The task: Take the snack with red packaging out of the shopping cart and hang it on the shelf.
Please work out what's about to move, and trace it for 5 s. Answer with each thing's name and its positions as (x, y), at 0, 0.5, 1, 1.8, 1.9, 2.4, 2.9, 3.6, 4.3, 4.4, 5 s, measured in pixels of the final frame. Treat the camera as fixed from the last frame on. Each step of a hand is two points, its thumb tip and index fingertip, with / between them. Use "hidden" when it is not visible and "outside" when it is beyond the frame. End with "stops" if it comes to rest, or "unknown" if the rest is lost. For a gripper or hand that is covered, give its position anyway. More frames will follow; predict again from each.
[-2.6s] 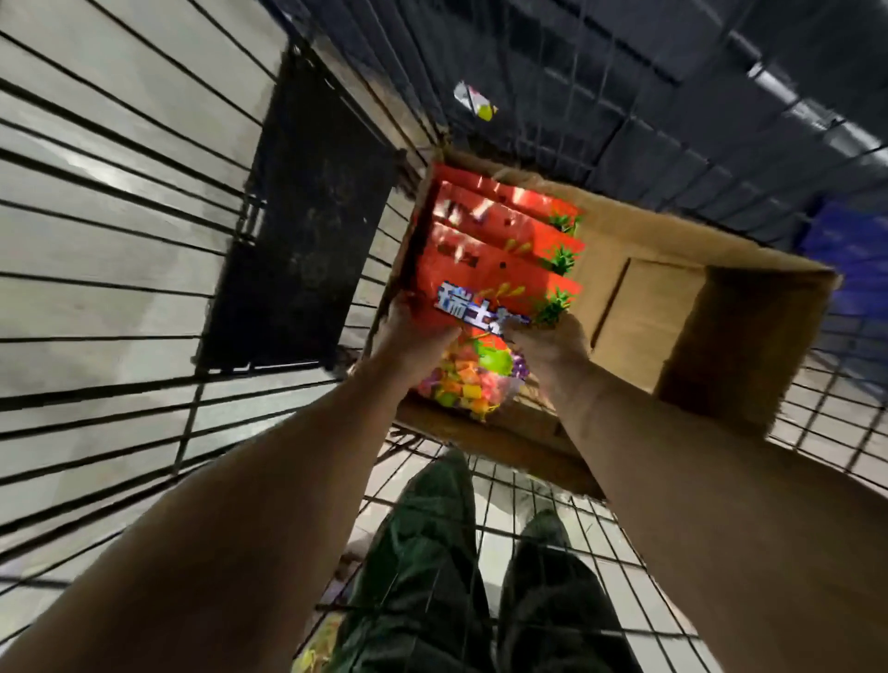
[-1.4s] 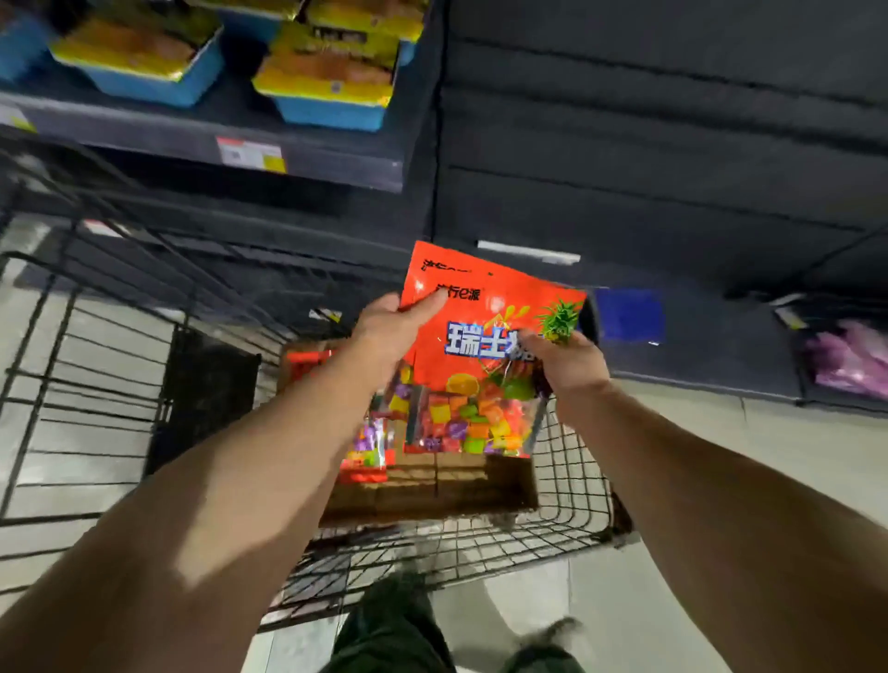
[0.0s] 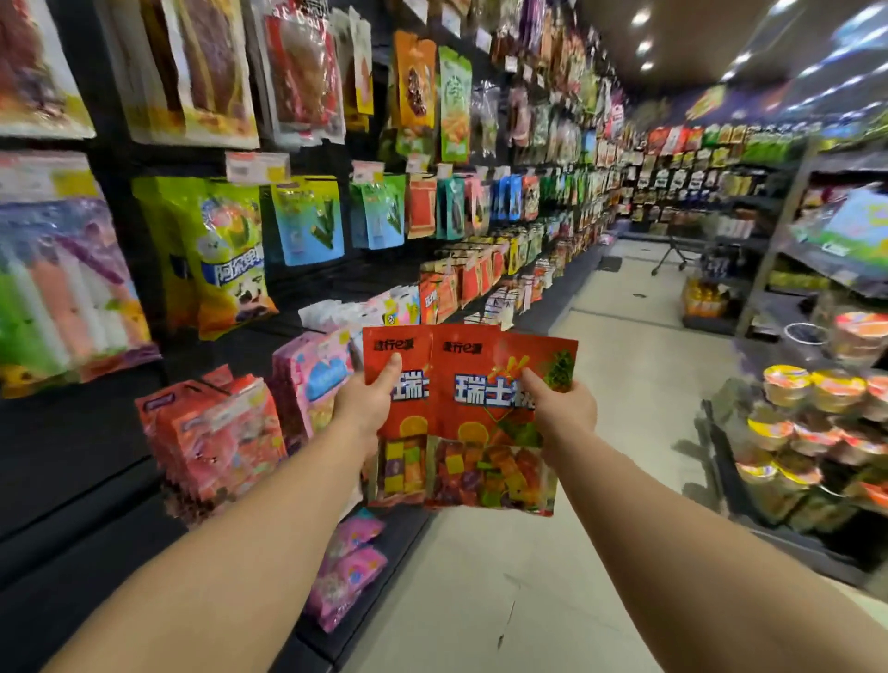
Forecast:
red candy bag: (499, 419) (542, 361) (551, 316) (477, 301) (475, 298) (479, 287) (471, 291) (472, 286) (470, 260) (470, 260) hidden
red candy bag: (398, 416) (472, 367) (490, 340) (437, 328) (434, 328) (441, 326) (442, 332) (447, 340) (462, 308) stops
left hand: (403, 345)/(395, 359) (472, 322)/(468, 332) (487, 302)/(474, 319) (425, 307)/(423, 319) (419, 309)/(415, 320) (421, 312)/(422, 321) (420, 318)/(420, 328) (424, 328)/(423, 336) (441, 299)/(441, 307) (440, 294)/(440, 303) (436, 294)/(434, 308)
right hand: (519, 364)/(535, 373) (551, 329)/(557, 339) (543, 301)/(547, 310) (467, 288)/(473, 302) (463, 284)/(466, 299) (459, 280)/(451, 298) (449, 286)/(449, 295) (450, 279)/(448, 291) (452, 287)/(450, 295) (451, 288)/(453, 289) (447, 286)/(448, 288)

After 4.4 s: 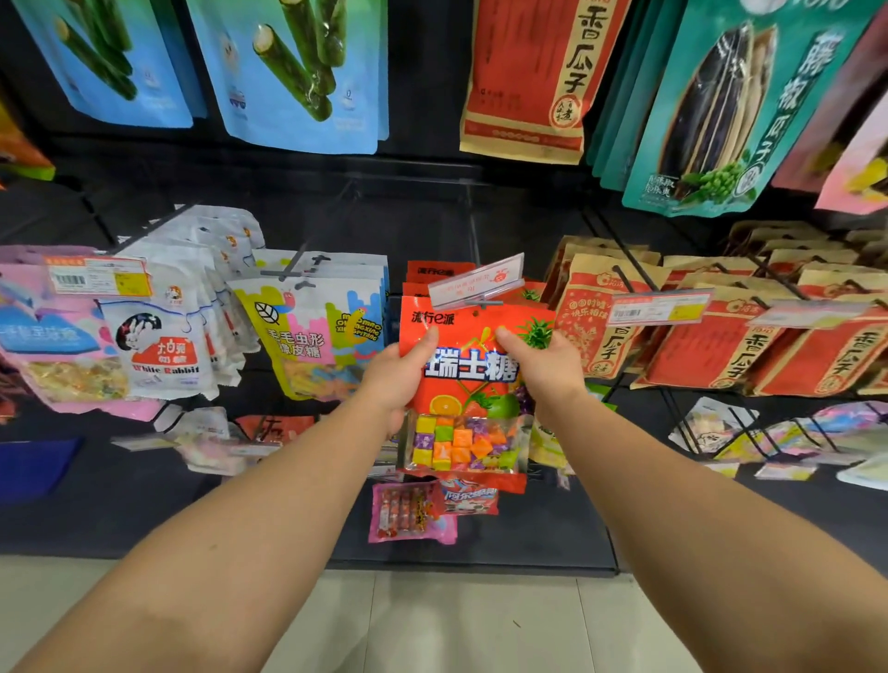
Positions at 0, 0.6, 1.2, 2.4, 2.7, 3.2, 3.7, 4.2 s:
red candy bag: (469, 390) (474, 386) (471, 333) stops
left hand: (441, 328)/(440, 345) (442, 320)/(436, 343) (409, 348)/(381, 343) outside unknown
right hand: (493, 331)/(508, 335) (496, 319)/(509, 325) (476, 355)/(496, 367) outside outside outside outside outside

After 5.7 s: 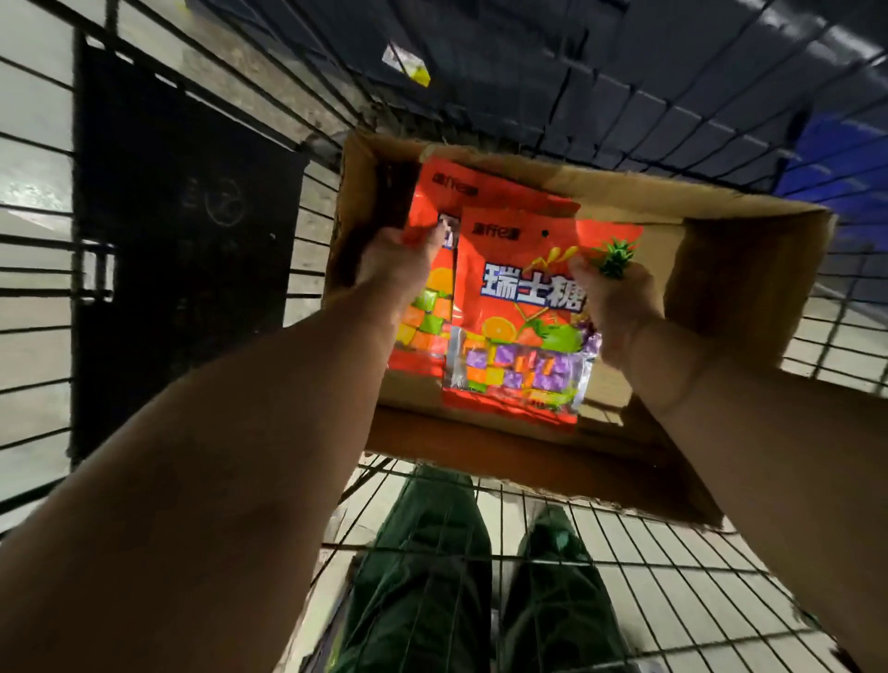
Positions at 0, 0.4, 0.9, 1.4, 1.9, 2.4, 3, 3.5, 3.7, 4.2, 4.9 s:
red candy bag: (529, 314) (626, 374) hidden hidden hidden hidden hidden hidden hidden outside outside
red candy bag: (434, 271) (497, 375) hidden hidden hidden hidden hidden hidden hidden hidden hidden
left hand: (443, 225)/(420, 246) (521, 300)/(522, 288) unknown
right hand: (562, 245)/(577, 269) (698, 306)/(697, 319) unknown

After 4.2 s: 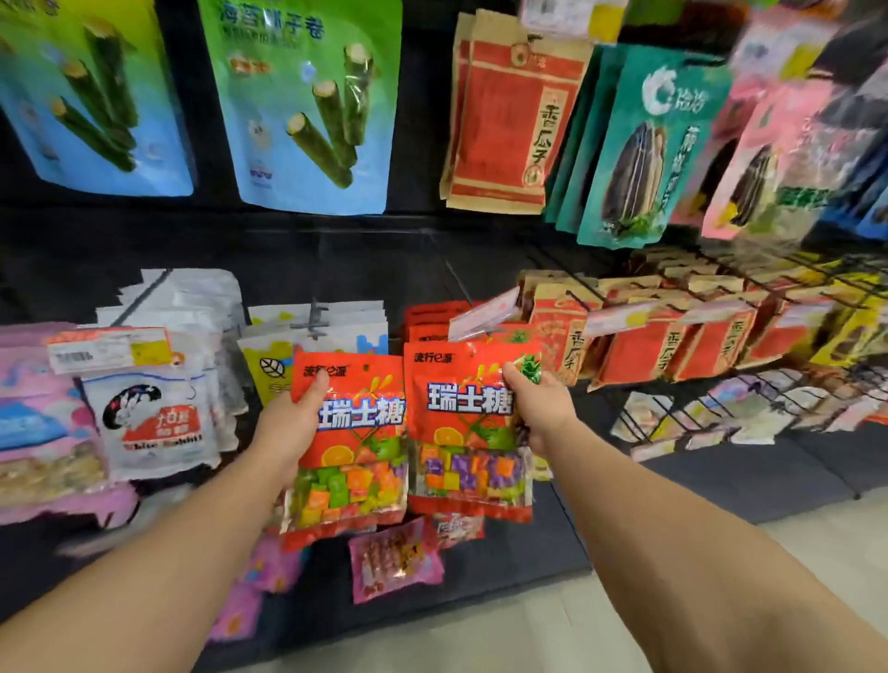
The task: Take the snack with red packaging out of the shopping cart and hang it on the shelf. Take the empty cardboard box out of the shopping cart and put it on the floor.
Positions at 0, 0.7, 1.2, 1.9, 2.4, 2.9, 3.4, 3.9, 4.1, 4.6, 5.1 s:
red candy bag: (472, 430) (477, 393) (513, 340) hidden hidden hidden hidden hidden hidden hidden hidden
red candy bag: (348, 444) (374, 454) (470, 421) (493, 398) (488, 382) (489, 380) hidden hidden hidden hidden hidden
left hand: (327, 367)/(329, 386) (313, 388)/(312, 403) (418, 364)/(418, 385) (439, 344)/(437, 368) (442, 373)/(419, 376) (214, 495)/(169, 501) unknown
right hand: (497, 352)/(503, 373) (495, 333)/(500, 348) (507, 340)/(499, 356) (505, 335)/(510, 346) (515, 350)/(531, 337) (260, 479)/(263, 429) unknown

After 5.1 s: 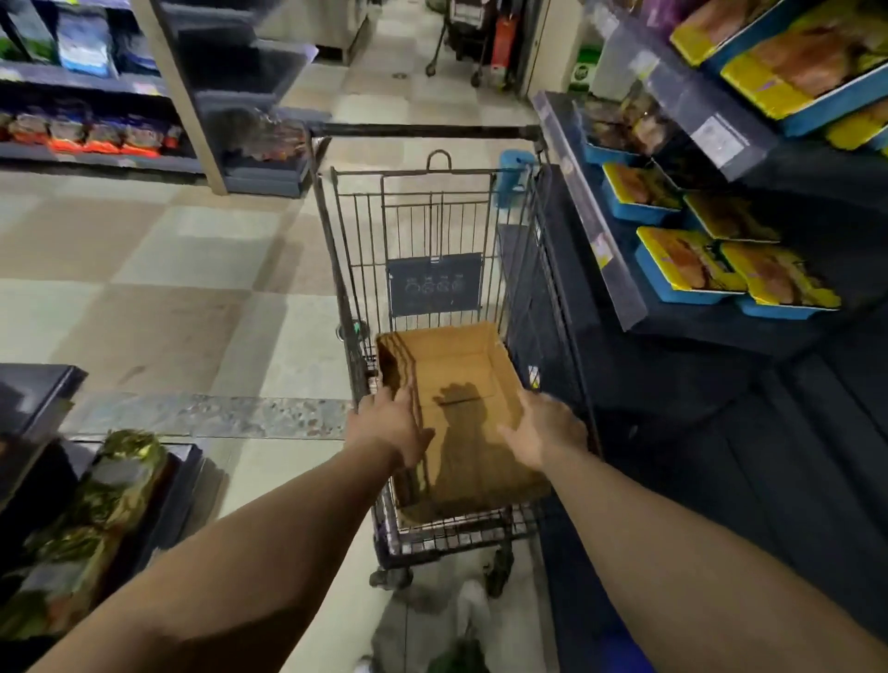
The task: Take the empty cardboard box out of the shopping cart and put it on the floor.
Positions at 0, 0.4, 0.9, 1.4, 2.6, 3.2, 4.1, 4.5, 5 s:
open cardboard box: (461, 419) (461, 419) (454, 417) (479, 338) (170, 136) (115, 104) outside outside outside
left hand: (433, 425)/(406, 389) (431, 419)/(399, 396) (427, 438)/(398, 442) (435, 355)/(393, 363) (83, 137)/(44, 144) (46, 89)/(17, 102) outside outside outside
right hand: (497, 421)/(515, 394) (498, 410)/(506, 381) (504, 422)/(527, 409) (540, 355)/(570, 342) (222, 118)/(250, 106) (149, 68)/(164, 61) outside outside outside

